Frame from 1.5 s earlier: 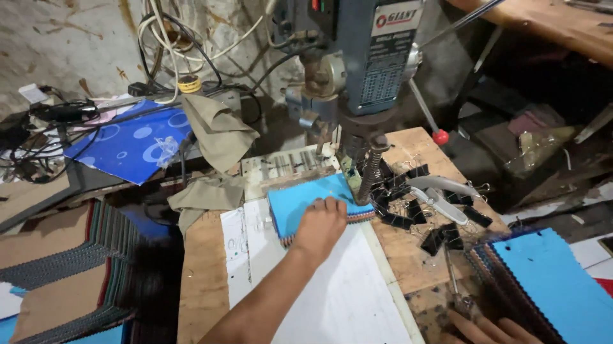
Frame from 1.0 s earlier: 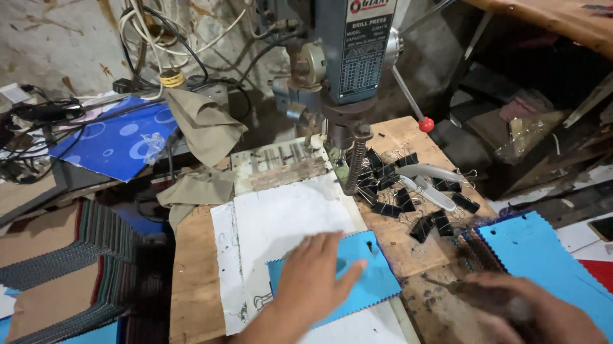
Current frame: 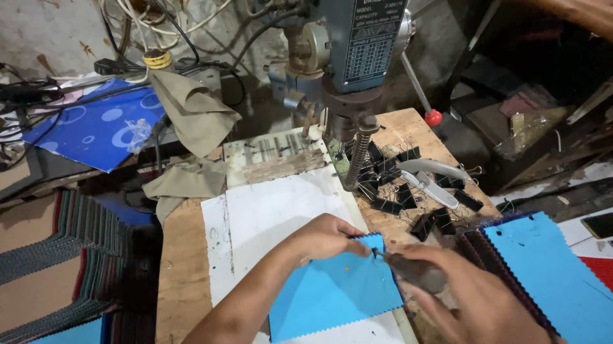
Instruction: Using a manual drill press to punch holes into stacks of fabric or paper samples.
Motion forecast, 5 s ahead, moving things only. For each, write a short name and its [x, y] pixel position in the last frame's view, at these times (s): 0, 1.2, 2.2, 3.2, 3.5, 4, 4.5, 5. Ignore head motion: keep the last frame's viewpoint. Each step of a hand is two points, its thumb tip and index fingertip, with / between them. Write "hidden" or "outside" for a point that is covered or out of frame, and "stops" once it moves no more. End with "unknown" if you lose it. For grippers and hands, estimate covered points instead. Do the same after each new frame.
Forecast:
clipped stack of blue and green fabric swatches: [333, 290] [332, 292] [346, 295] [336, 284] [331, 289] [333, 297] [333, 290] [329, 288]
dark-handled screwdriver: [410, 269] [439, 279] [434, 276] stops
left hand: [372, 251]/[365, 243] [371, 259]/[367, 240] [306, 295]/[287, 281] [292, 335]/[285, 301] [281, 304]/[272, 287] [323, 298]/[284, 287] [303, 287]/[299, 253] outside/[289, 327]
right hand: [409, 292]/[402, 249] [412, 292]/[408, 262] [381, 249]/[368, 236] [408, 313]/[389, 288] [397, 315]/[386, 293] [399, 314]/[387, 292] [396, 316]/[386, 293] [392, 316]/[385, 293]

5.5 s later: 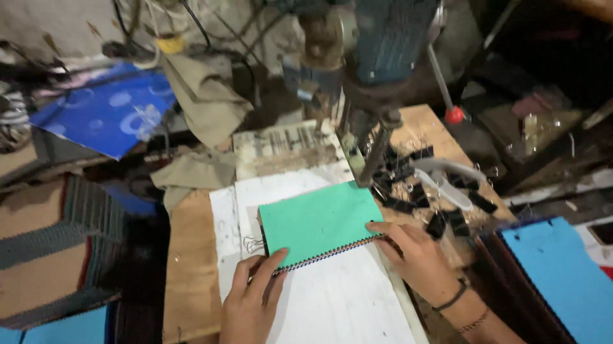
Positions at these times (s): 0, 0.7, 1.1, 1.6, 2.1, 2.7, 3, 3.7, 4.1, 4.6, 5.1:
clipped stack of blue and green fabric swatches: [321, 224] [307, 185] [313, 188] [313, 188] stops
drill press feed handle with red knobs: [441, 80] [441, 80] [441, 80] [441, 80] [441, 80] [441, 80] [441, 80] [441, 80] [432, 82] [453, 78] [443, 87]
left hand: [282, 273]/[283, 252] [274, 229]/[276, 207] [275, 230]/[276, 207] [277, 229]/[278, 207] [280, 229]/[271, 203] [292, 236]/[288, 218] [273, 235]/[270, 231] [366, 205]/[336, 158] stops
right hand: [380, 246]/[372, 229] [365, 207]/[358, 195] [367, 209]/[378, 201] [369, 207]/[377, 195] [372, 207]/[373, 195] [370, 208]/[373, 194] [370, 207]/[372, 194] [545, 6]/[562, 2] outside [485, 95]/[472, 112] [450, 109]/[455, 109]

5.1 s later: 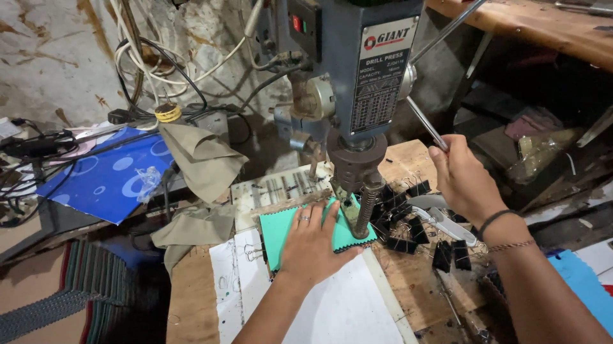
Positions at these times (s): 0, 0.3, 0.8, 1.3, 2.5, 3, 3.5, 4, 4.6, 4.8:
drill press feed handle with red knobs: [428, 124] [426, 123] [423, 123] [420, 123] [415, 122] [413, 122] [412, 121] [409, 119] stops
right hand: [434, 151]/[440, 149] [430, 150]/[433, 150] [427, 146]/[429, 150] [427, 146]/[429, 152] [415, 149]/[423, 142] [407, 145]/[420, 139] [408, 143]/[417, 136] [398, 144]/[412, 146] [393, 139]/[407, 132] [393, 138]/[405, 131]

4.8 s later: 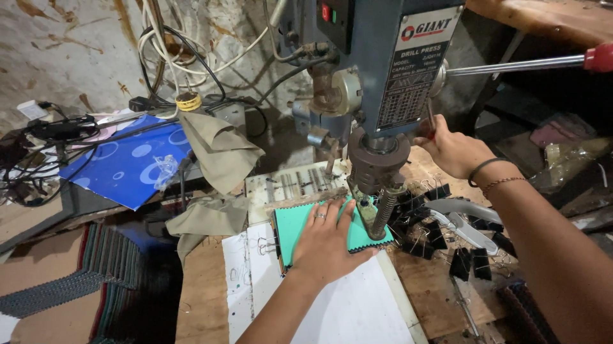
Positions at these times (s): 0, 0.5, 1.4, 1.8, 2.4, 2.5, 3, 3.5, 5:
clipped stack of blue and green fabric swatches: [329, 230] [311, 226] [311, 226] [311, 226] [328, 231] stops
drill press feed handle with red knobs: [432, 117] [431, 112] [514, 63] [505, 74] [478, 84] [478, 85] [473, 95] [466, 98] [466, 101]
left hand: [377, 249]/[351, 200] [441, 176]/[454, 111] [450, 132]/[480, 57] [424, 170]/[451, 127] [342, 241]/[336, 210] stops
right hand: [416, 138]/[429, 131] [443, 152]/[437, 120] outside/[498, 17] [512, 32]/[484, 66] [495, 93]/[511, 123] [495, 94]/[516, 121] [494, 102]/[508, 135] [487, 109]/[506, 143] [488, 114]/[501, 145]

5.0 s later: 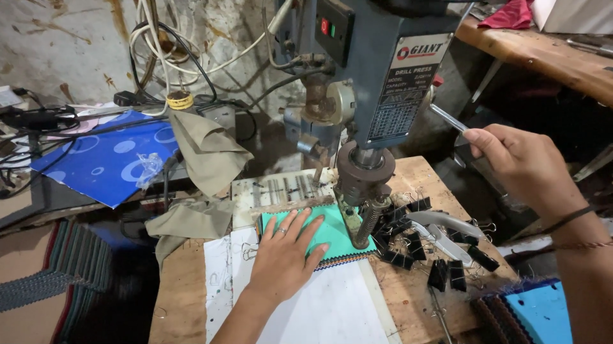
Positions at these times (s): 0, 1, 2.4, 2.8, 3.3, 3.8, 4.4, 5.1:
cloth-wrapped bottle with yellow cap: [207, 148] [207, 148] [207, 148] [207, 148] [207, 148] [252, 156] [295, 210] [294, 211]
left hand: [326, 246]/[322, 218] [326, 247]/[322, 219] [327, 247]/[323, 219] [328, 249]/[318, 220] [206, 149]/[150, 124] [241, 181]/[244, 131] [281, 213]/[303, 192] [274, 214]/[300, 193]
right hand: [470, 132]/[480, 162] [465, 139]/[469, 165] [460, 142]/[461, 165] [462, 142]/[464, 163] unknown

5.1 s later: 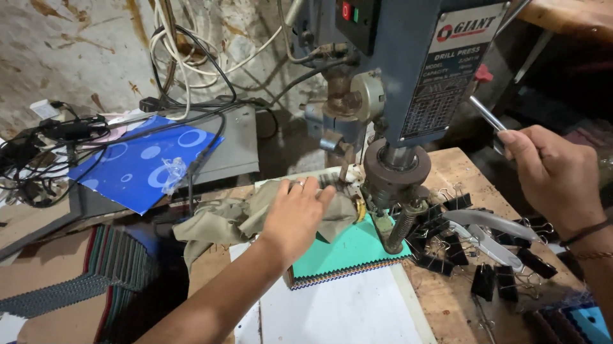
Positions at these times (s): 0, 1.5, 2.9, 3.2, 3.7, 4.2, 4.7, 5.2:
clipped stack of blue and green fabric swatches: [345, 251] [345, 251] [345, 251] [345, 251] [345, 251] [345, 251] [346, 240] [348, 239]
drill press feed handle with red knobs: [488, 115] [488, 115] [487, 114] [486, 116] [488, 124] [489, 124] [481, 125] [475, 125]
cloth-wrapped bottle with yellow cap: [321, 210] [320, 210] [229, 157] [230, 155] [230, 151] [236, 151] stops
left hand: [300, 215]/[326, 192] [293, 219]/[324, 196] [236, 144]/[205, 127] [235, 142]/[203, 123] [236, 145]/[203, 135] [244, 170]/[200, 143] [341, 252]/[325, 220] [336, 253]/[319, 222]
right hand: [505, 135]/[512, 159] [510, 133]/[512, 160] [504, 132]/[506, 159] [501, 133]/[501, 159] [486, 138]/[516, 171] [487, 136]/[513, 171] [479, 138]/[496, 169] [476, 138]/[497, 168]

